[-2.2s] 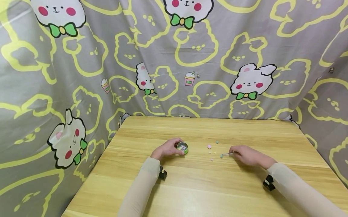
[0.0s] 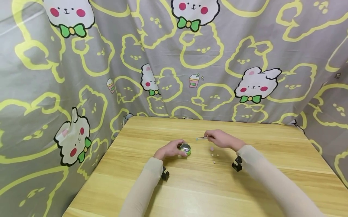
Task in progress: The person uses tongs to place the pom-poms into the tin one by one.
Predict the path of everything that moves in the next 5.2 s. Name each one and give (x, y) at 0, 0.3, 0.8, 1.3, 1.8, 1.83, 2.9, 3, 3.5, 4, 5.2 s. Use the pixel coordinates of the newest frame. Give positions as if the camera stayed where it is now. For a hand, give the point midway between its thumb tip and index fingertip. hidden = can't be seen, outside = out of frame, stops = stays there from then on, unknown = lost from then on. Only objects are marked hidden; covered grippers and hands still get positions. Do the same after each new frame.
small metal tongs: (203, 138) (198, 140) (193, 144) (192, 145) (191, 145) (191, 145) (201, 141) (204, 142) (219, 150) (221, 156) (221, 159)
light blue pom-pom: (196, 139) (192, 141) (187, 145) (186, 148) stops
right hand: (207, 139) (201, 140) (197, 144) (195, 146) (194, 146) (194, 146) (204, 142) (207, 143) (220, 152) (224, 158) (225, 161)

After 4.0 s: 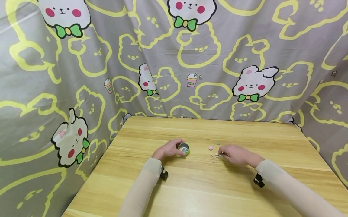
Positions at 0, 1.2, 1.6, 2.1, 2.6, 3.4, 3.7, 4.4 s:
small metal tongs: (219, 155) (220, 158) (220, 157) (223, 151) (224, 146) (215, 141) (210, 140) (200, 139)
small pink pom-pom: (213, 161) (213, 161) (214, 159) (216, 153) (217, 147) (207, 141) (203, 141) (193, 140)
right hand: (222, 157) (223, 160) (225, 158) (227, 153) (226, 148) (217, 143) (213, 142) (202, 141)

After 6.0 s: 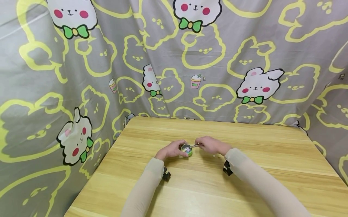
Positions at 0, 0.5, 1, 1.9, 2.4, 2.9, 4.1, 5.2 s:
small metal tongs: (195, 146) (196, 145) (204, 144) (222, 150) (226, 153) (226, 154) (227, 152) (223, 146)
yellow pom-pom: (219, 156) (219, 156) (219, 156) (219, 156) (219, 156) (220, 156) (220, 153) (216, 148)
right hand: (197, 147) (198, 146) (206, 145) (225, 150) (229, 154) (230, 156) (230, 154) (226, 148)

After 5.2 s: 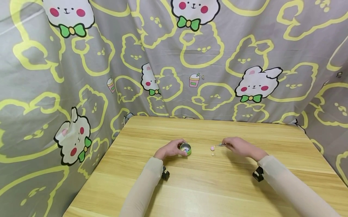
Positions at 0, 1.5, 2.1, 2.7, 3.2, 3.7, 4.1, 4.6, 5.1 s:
small metal tongs: (221, 145) (205, 141) (198, 141) (194, 145) (193, 145) (193, 144) (200, 143) (210, 145) (218, 149)
yellow pom-pom: (214, 146) (198, 142) (192, 143) (188, 147) (187, 149) hidden hidden hidden hidden
right hand: (225, 147) (207, 142) (200, 142) (197, 146) (196, 146) (196, 145) (202, 144) (213, 147) (220, 150)

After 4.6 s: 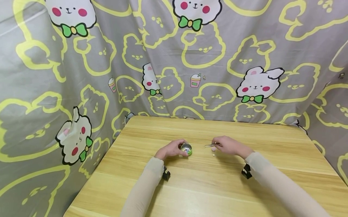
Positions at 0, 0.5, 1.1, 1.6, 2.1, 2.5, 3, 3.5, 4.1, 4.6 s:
small metal tongs: (212, 145) (219, 149) (220, 153) (221, 153) (222, 153) (222, 153) (223, 151) (221, 147) (218, 143) (212, 141)
pale cream pom-pom: (214, 155) (214, 155) (214, 155) (214, 155) (216, 155) (216, 155) (216, 153) (214, 147) (211, 143) (206, 142)
right hand: (214, 147) (221, 151) (224, 154) (224, 154) (225, 155) (226, 155) (227, 153) (224, 148) (220, 145) (214, 143)

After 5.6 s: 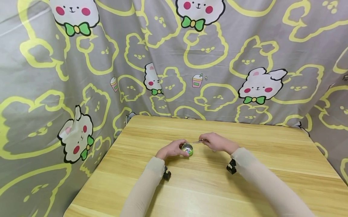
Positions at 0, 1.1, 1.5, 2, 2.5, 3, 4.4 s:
small metal tongs: (199, 142) (194, 145) (192, 145) (193, 145) (205, 142) (217, 139) (229, 145)
right hand: (201, 143) (196, 146) (195, 146) (197, 145) (207, 143) (220, 141) (233, 147)

